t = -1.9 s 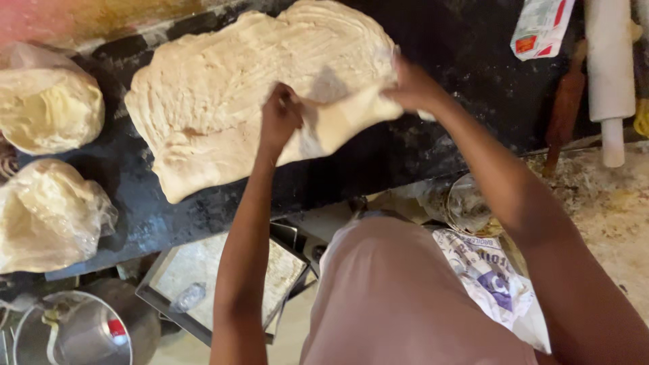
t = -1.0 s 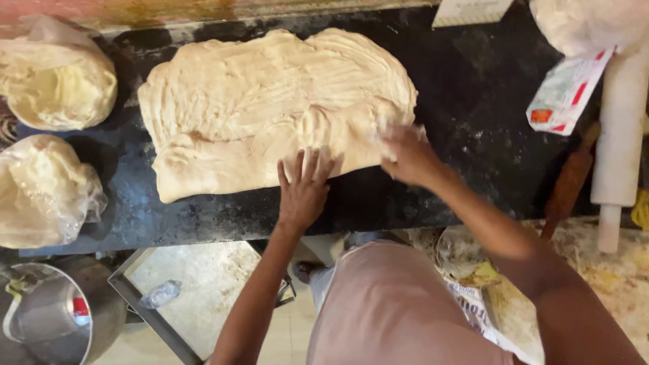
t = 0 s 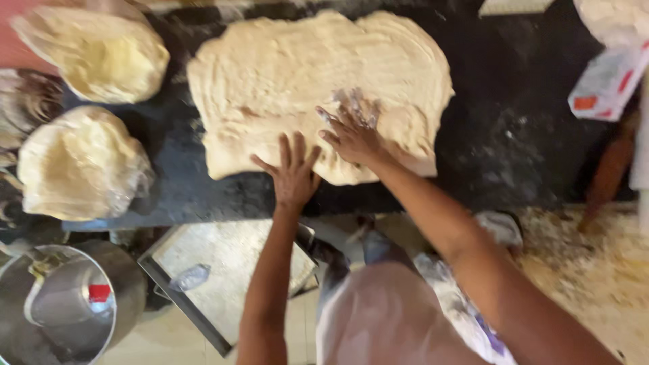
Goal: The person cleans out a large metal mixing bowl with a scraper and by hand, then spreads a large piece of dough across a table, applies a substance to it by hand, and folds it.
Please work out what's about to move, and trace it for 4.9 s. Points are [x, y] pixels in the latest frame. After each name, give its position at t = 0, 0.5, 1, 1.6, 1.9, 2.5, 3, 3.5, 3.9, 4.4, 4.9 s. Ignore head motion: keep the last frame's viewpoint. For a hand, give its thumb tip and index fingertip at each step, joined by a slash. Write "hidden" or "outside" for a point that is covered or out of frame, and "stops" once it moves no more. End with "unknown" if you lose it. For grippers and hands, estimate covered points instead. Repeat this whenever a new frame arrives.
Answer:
large sheet of dough: [318, 97] [319, 106] [320, 97] [311, 100] [316, 98] [311, 95] [339, 112] [333, 123] [326, 122] stops
left hand: [320, 169]/[318, 144] [297, 223]/[299, 191] [264, 176]/[262, 147] [279, 218]/[255, 184] [266, 208]/[240, 174] [197, 115]/[199, 132] [221, 58]/[215, 61] [253, 156]/[247, 131] [275, 131]/[270, 129] [321, 62]/[315, 54] [305, 151]/[312, 124]
right hand: [321, 132]/[320, 105] [316, 160]/[315, 128] [259, 116]/[266, 89] [241, 167]/[232, 141] [264, 150]/[241, 136] [258, 154]/[260, 139] [257, 55]/[244, 24] [301, 154]/[292, 153] [302, 124]/[312, 140] [379, 39]/[394, 12] [414, 133]/[404, 115]

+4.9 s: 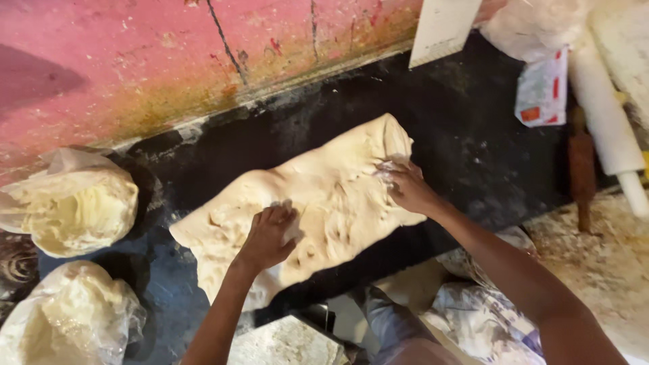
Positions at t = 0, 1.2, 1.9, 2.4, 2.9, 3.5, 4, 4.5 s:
large sheet of dough: [304, 209] [309, 198] [308, 205] [302, 207] [295, 201] [293, 206] [289, 209] [301, 207]
left hand: [293, 238]/[292, 211] [229, 218]/[184, 214] [218, 206]/[166, 184] [174, 179]/[156, 156] [235, 288]/[235, 258] [254, 290]/[244, 262] [355, 230]/[357, 207] [374, 260]/[369, 229]
right hand: [392, 188]/[376, 175] [260, 221]/[251, 184] [237, 271]/[229, 225] [203, 251]/[199, 208] [286, 179]/[263, 175] [307, 216]/[311, 195] [393, 216]/[381, 195] [409, 233]/[396, 212]

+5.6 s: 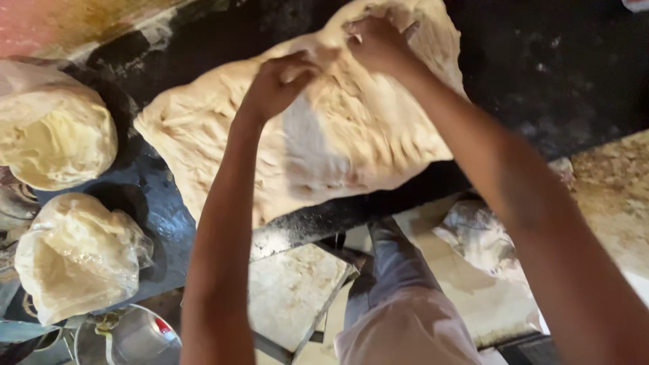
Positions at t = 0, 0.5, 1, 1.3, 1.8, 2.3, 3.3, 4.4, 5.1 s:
large sheet of dough: [309, 117] [309, 110] [304, 108] [298, 110] [294, 113] [287, 148] [304, 109] [299, 120] [305, 104]
left hand: [310, 82]/[312, 61] [272, 74]/[268, 42] [218, 71]/[213, 63] [212, 113]/[201, 87] [224, 191]/[206, 163] [244, 246]/[233, 224] [183, 127]/[166, 93] [234, 79]/[231, 50] [394, 196]/[401, 159]

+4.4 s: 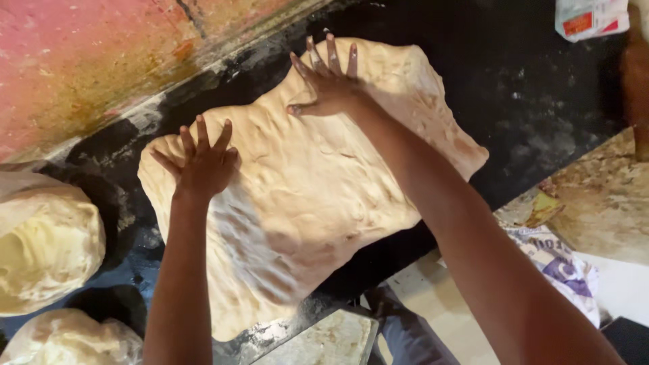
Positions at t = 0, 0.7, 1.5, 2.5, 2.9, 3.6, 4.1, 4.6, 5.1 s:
large sheet of dough: [304, 182] [316, 166] [310, 192] [315, 189] [318, 187] [331, 192] [371, 183] [376, 168] [345, 183]
left hand: [234, 155]/[227, 128] [424, 241]/[421, 202] [380, 292]/[378, 262] [374, 288]/[368, 246] [354, 277]/[343, 242] [366, 283]/[344, 249] [397, 264]/[373, 232] [381, 279]/[355, 242] [402, 272]/[373, 246]
right hand: [294, 104]/[299, 52] [381, 99]/[382, 56] [381, 256]/[376, 220] [413, 205]/[421, 169] [420, 162]/[396, 146] [404, 228]/[395, 200] [422, 241]/[416, 214] [439, 246]/[426, 221] [443, 251]/[421, 227]

